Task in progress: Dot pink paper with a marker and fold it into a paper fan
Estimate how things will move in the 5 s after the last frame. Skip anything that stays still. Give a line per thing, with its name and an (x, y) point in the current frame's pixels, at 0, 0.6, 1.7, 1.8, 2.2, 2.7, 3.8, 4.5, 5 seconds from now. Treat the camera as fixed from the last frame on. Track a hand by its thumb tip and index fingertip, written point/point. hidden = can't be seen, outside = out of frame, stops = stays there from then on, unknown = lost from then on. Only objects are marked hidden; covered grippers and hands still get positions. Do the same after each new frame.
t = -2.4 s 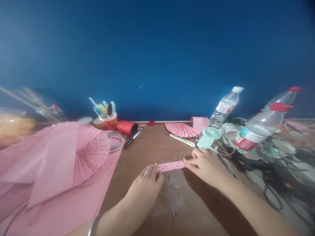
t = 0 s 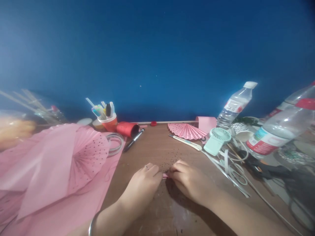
left hand: (156, 178)/(158, 184) (158, 181)/(160, 186) (159, 182)/(162, 183) (159, 182)/(163, 181) (165, 181)/(168, 178) (162, 182)/(166, 180) (164, 178)/(170, 178) (164, 181)/(171, 179) (166, 181)/(168, 182)
right hand: (173, 177)/(168, 179) (175, 177)/(172, 182) (176, 176)/(174, 179) (176, 176)/(175, 179) (173, 173)/(174, 176) (176, 172)/(180, 178) (176, 177)/(174, 176) (173, 176)/(178, 179) (173, 175)/(175, 178)

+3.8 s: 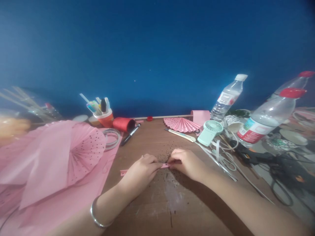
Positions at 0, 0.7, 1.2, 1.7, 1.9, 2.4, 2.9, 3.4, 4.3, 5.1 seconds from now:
pink dotted paper: (162, 167) (157, 167) (159, 167) (159, 167) (159, 167) (162, 166) (160, 167) (155, 169) (150, 169) (160, 168)
left hand: (158, 168)/(164, 168) (159, 170)/(165, 168) (161, 170)/(163, 171) (158, 169)/(166, 167) (159, 169)/(166, 167) (161, 172)/(168, 166) (161, 170)/(169, 166) (163, 171)/(166, 172) (164, 185)/(170, 167) (152, 170)/(155, 174)
right hand: (169, 166)/(168, 166) (167, 166)/(172, 169) (167, 165)/(169, 167) (169, 166)/(172, 168) (169, 166)/(175, 169) (173, 166)/(174, 167) (174, 165)/(175, 169) (170, 165)/(171, 168) (181, 154)/(184, 159) (174, 146)/(182, 161)

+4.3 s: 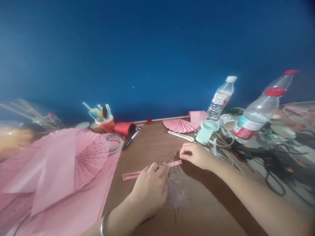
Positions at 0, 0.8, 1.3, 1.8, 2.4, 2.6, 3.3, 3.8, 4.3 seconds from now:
pink dotted paper: (153, 170) (162, 168) (155, 168) (151, 170) (157, 172) (158, 172) (168, 169) (153, 165) (161, 169)
left hand: (167, 184)/(171, 166) (154, 170)/(158, 174) (144, 174)/(145, 178) (133, 175)/(137, 176) (171, 197)/(171, 169) (148, 194)/(149, 171) (162, 169)/(164, 170) (158, 156)/(160, 161) (166, 160)/(166, 162)
right hand: (181, 153)/(184, 158) (174, 146)/(182, 160) (173, 147)/(182, 160) (173, 147)/(182, 159) (171, 151)/(179, 163) (171, 151)/(181, 162) (183, 143)/(187, 156) (170, 151)/(166, 151) (166, 156)/(165, 156)

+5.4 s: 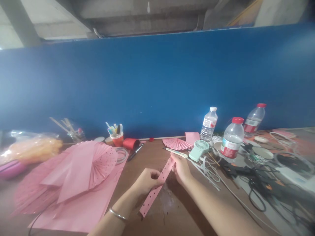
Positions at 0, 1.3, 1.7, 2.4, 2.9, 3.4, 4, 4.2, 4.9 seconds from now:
pink dotted paper: (159, 183) (157, 174) (157, 174) (156, 173) (157, 166) (157, 168) (158, 164) stops
left hand: (163, 183)/(163, 183) (157, 168)/(158, 170) (154, 166)/(155, 170) (152, 167)/(156, 163) (159, 174)/(160, 166) (158, 168)/(158, 166) (149, 162)/(149, 166) stops
right hand: (172, 153)/(175, 162) (161, 166)/(159, 167) (163, 166)/(162, 167) (159, 169)/(161, 172) (160, 166)/(163, 171) (161, 164)/(162, 169) (168, 159)/(171, 165) (169, 159)/(171, 164) (167, 160)/(166, 164)

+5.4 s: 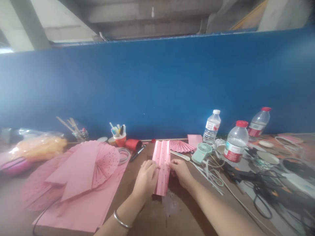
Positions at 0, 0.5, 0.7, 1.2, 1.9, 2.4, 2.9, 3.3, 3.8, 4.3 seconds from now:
pink dotted paper: (162, 167) (161, 166) (162, 166) (160, 170) (162, 173) (161, 176) (161, 177) (162, 176) (164, 178) (164, 168)
left hand: (158, 171)/(161, 169) (163, 172)/(163, 172) (160, 172)/(160, 173) (155, 166)/(156, 168) (156, 169)/(157, 167) (154, 168)/(157, 169) (154, 168)/(156, 168) (153, 167)/(153, 167) (155, 169)/(157, 169) (151, 172)/(154, 165)
right hand: (168, 164)/(171, 168) (167, 163)/(168, 169) (167, 163)/(169, 168) (165, 168)/(162, 161) (164, 168)/(162, 162) (163, 168)/(162, 167) (164, 169)/(164, 169) (165, 167)/(165, 167) (163, 168)/(163, 170) (170, 163)/(168, 161)

